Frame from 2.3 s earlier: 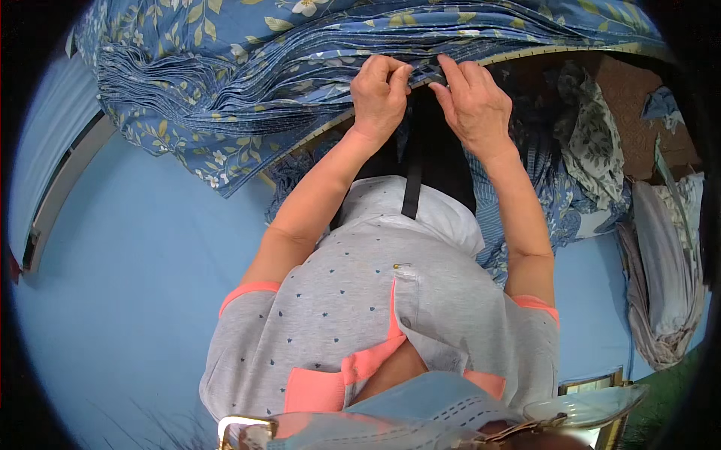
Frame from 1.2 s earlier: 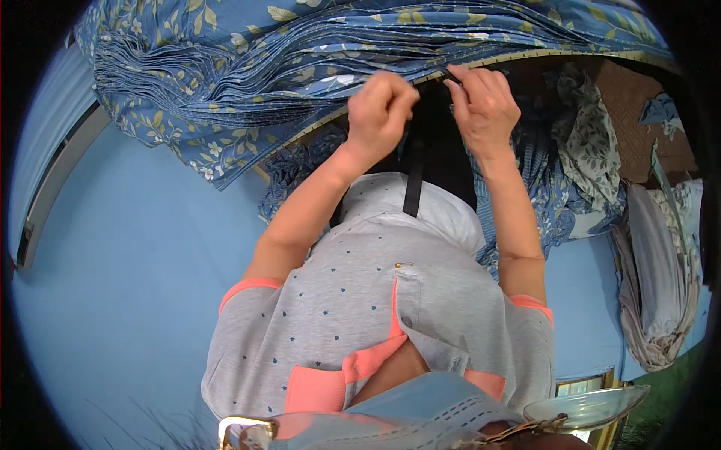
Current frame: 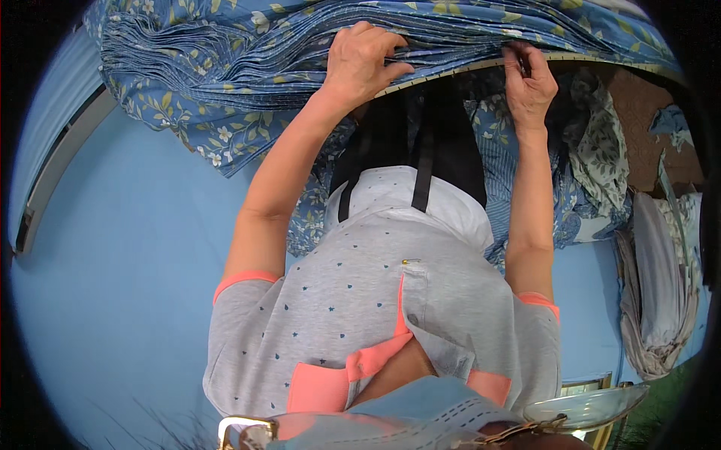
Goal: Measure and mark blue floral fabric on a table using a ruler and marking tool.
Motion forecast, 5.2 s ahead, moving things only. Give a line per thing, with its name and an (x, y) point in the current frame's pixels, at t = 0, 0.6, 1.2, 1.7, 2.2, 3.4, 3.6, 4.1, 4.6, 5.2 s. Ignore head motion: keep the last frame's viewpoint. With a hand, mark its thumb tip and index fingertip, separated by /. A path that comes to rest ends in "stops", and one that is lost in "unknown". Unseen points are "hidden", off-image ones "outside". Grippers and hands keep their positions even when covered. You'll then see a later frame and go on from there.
blue floral fabric stack: (310, 54) (296, 52) (287, 37) (291, 25) (301, 28) outside outside outside stops
small black thread snips: (524, 64) (419, 65) (482, 41) (534, 29) (530, 19) (509, 23) (506, 18) (503, 17) stops
left hand: (407, 64)/(402, 48) (397, 66)/(398, 56) (407, 41)/(400, 35) (398, 12)/(392, 8) (410, 69)/(416, 63) (398, 19)/(377, 18) (397, 19)/(376, 19) (399, 21)/(373, 23) stops
right hand: (505, 49)/(512, 44) (412, 65)/(416, 56) (521, 111)/(528, 103) (514, 22)/(528, 22) (510, 12)/(524, 11) (518, 27)/(515, 16) (515, 27)/(514, 15) (511, 25)/(512, 13) stops

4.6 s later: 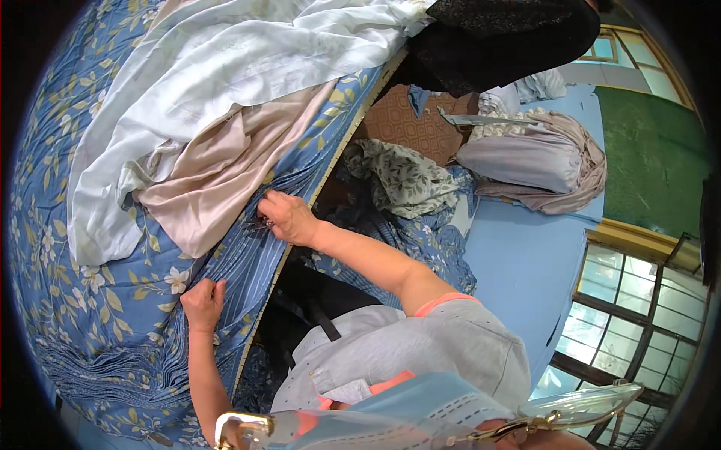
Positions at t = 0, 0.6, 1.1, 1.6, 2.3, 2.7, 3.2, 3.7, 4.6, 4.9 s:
blue floral fabric stack: (158, 301) (159, 302) (158, 310) (173, 325) (177, 332) (179, 331) (174, 330) (166, 338) (171, 318) (161, 320)
small black thread snips: (263, 223) (264, 224) (270, 221) (304, 218) (288, 234) (258, 201) (265, 203) (269, 299) (255, 271) (287, 199)
left hand: (222, 280)/(211, 294) (223, 282)/(212, 296) (223, 280)/(212, 290) (220, 272)/(210, 277) (221, 274)/(210, 276) (238, 302)/(226, 301) (209, 307)/(203, 311) (196, 290)/(190, 298) (222, 308)/(216, 315) (196, 289)/(192, 293)
right hand: (273, 222)/(266, 214) (274, 223)/(267, 214) (273, 216)/(265, 212) (284, 212)/(284, 206) (280, 229)/(270, 224) (260, 208)/(261, 201) (257, 215)/(260, 202) (272, 292)/(259, 288) (258, 260)/(245, 259) (282, 198)/(277, 194)

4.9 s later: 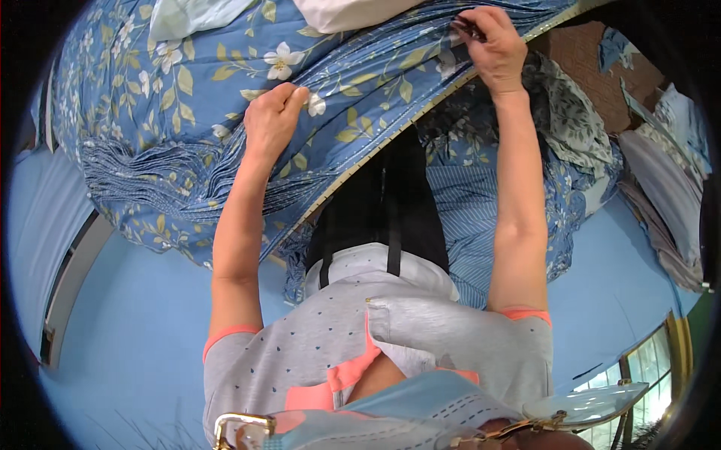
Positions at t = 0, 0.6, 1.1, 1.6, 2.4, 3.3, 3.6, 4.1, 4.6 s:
blue floral fabric stack: (237, 112) (234, 129) (234, 145) (232, 140) (224, 153) (230, 156) (232, 158) (244, 143) (246, 118)
small black thread snips: (472, 30) (483, 82) (430, 66) (415, 39) (378, 94) (384, 97) (446, 113) (415, 144) (362, 107)
left hand: (302, 90)/(294, 98) (301, 89)/(293, 97) (305, 94)/(297, 94) (303, 149)/(296, 152) (289, 135)/(282, 137) (293, 143)/(290, 136) (291, 144)/(291, 138) (292, 127)/(287, 129) (300, 155)/(300, 144)
right hand: (465, 28)/(462, 18) (463, 67)/(466, 58) (425, 59)/(420, 51) (403, 48)/(418, 40) (369, 94)/(361, 80) (382, 99)/(374, 89) (429, 107)/(432, 105) (416, 140)/(402, 125) (371, 102)/(356, 93)

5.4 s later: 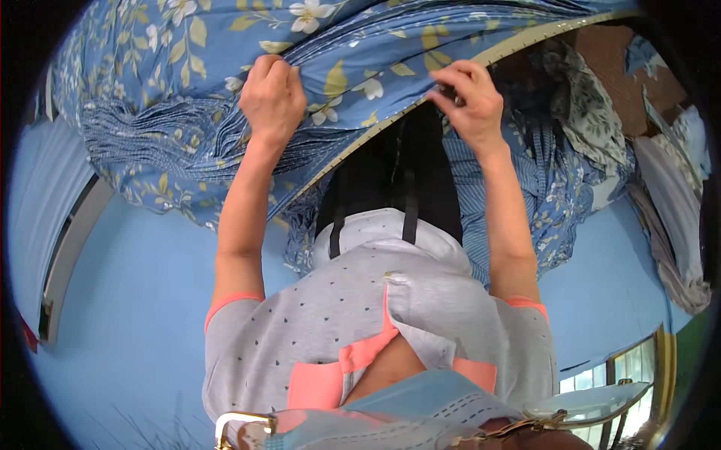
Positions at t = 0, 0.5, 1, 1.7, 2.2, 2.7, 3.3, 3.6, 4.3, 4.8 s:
blue floral fabric stack: (248, 84) (229, 103) (232, 108) (248, 97) (257, 75) (251, 89) (256, 86) (256, 84) (250, 85) (259, 77)
small black thread snips: (448, 93) (415, 95) (380, 39) (407, 114) (366, 73) (408, 91) (473, 54) (482, 58) (470, 85) (502, 61)
left hand: (293, 69)/(289, 73) (300, 71)/(291, 75) (320, 91)/(307, 94) (307, 65)/(295, 70) (317, 89)/(303, 89) (311, 79)/(306, 80) stops
right hand: (435, 90)/(435, 74) (420, 87)/(402, 77) (384, 38)/(374, 28) (416, 109)/(398, 94) (378, 67)/(366, 60) (410, 85)/(400, 72) (453, 45)/(459, 56) (468, 49)/(469, 61) (451, 79)/(450, 72) (483, 48)/(490, 52)

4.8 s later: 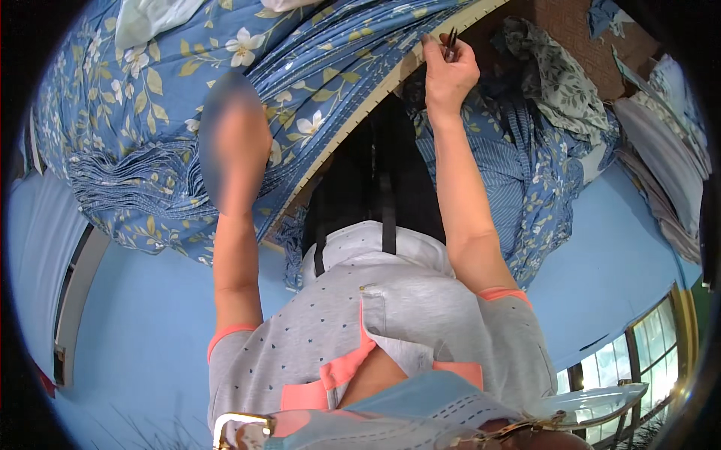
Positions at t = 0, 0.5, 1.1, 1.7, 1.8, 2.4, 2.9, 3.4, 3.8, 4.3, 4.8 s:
blue floral fabric stack: (214, 112) (209, 104) (209, 99) (212, 99) (212, 100) (219, 100) (219, 108) (211, 139) (212, 163) (229, 161) (227, 156)
small black thread snips: (449, 46) (452, 42) (469, 28) (468, 35) (462, 27) (488, 27) (519, 91) (426, 86) (393, 51) stops
right hand: (427, 37)/(436, 39) (439, 37)/(443, 46) (447, 22)/(452, 20) (445, 30)/(457, 23) (444, 24)/(450, 21) (463, 20)/(461, 23) (501, 79)/(500, 84) (409, 79)/(405, 69) (392, 53)/(371, 34) (391, 46)/(366, 27) (391, 47)/(368, 29)

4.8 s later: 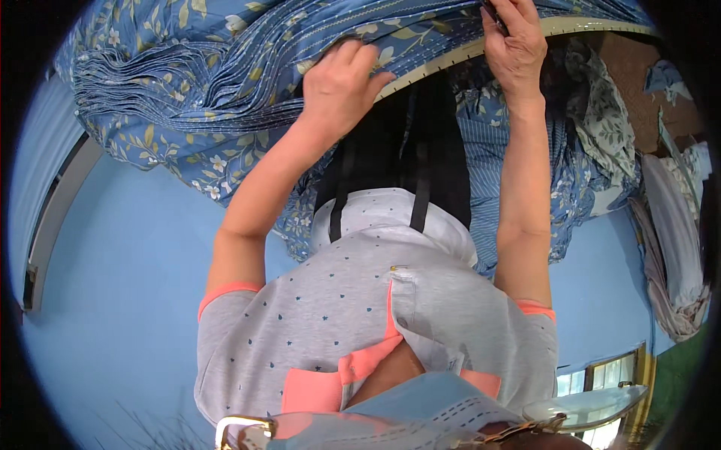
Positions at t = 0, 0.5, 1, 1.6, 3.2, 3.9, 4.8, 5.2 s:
blue floral fabric stack: (265, 67) (272, 60) (265, 39) outside outside (255, 50) (262, 58) (258, 32)
small black thread snips: (495, 18) (498, 15) (571, 39) outside outside outside (410, 77) (403, 81)
left hand: (385, 76)/(374, 64) (384, 52)/(389, 51) outside outside outside outside/(337, 1) (344, 6)/(342, 4) (341, 35)/(351, 18)
right hand: (491, 18)/outside (493, 11)/outside (555, 16)/(555, 2) outside outside outside (424, 77)/(404, 56) (409, 71)/(397, 54)

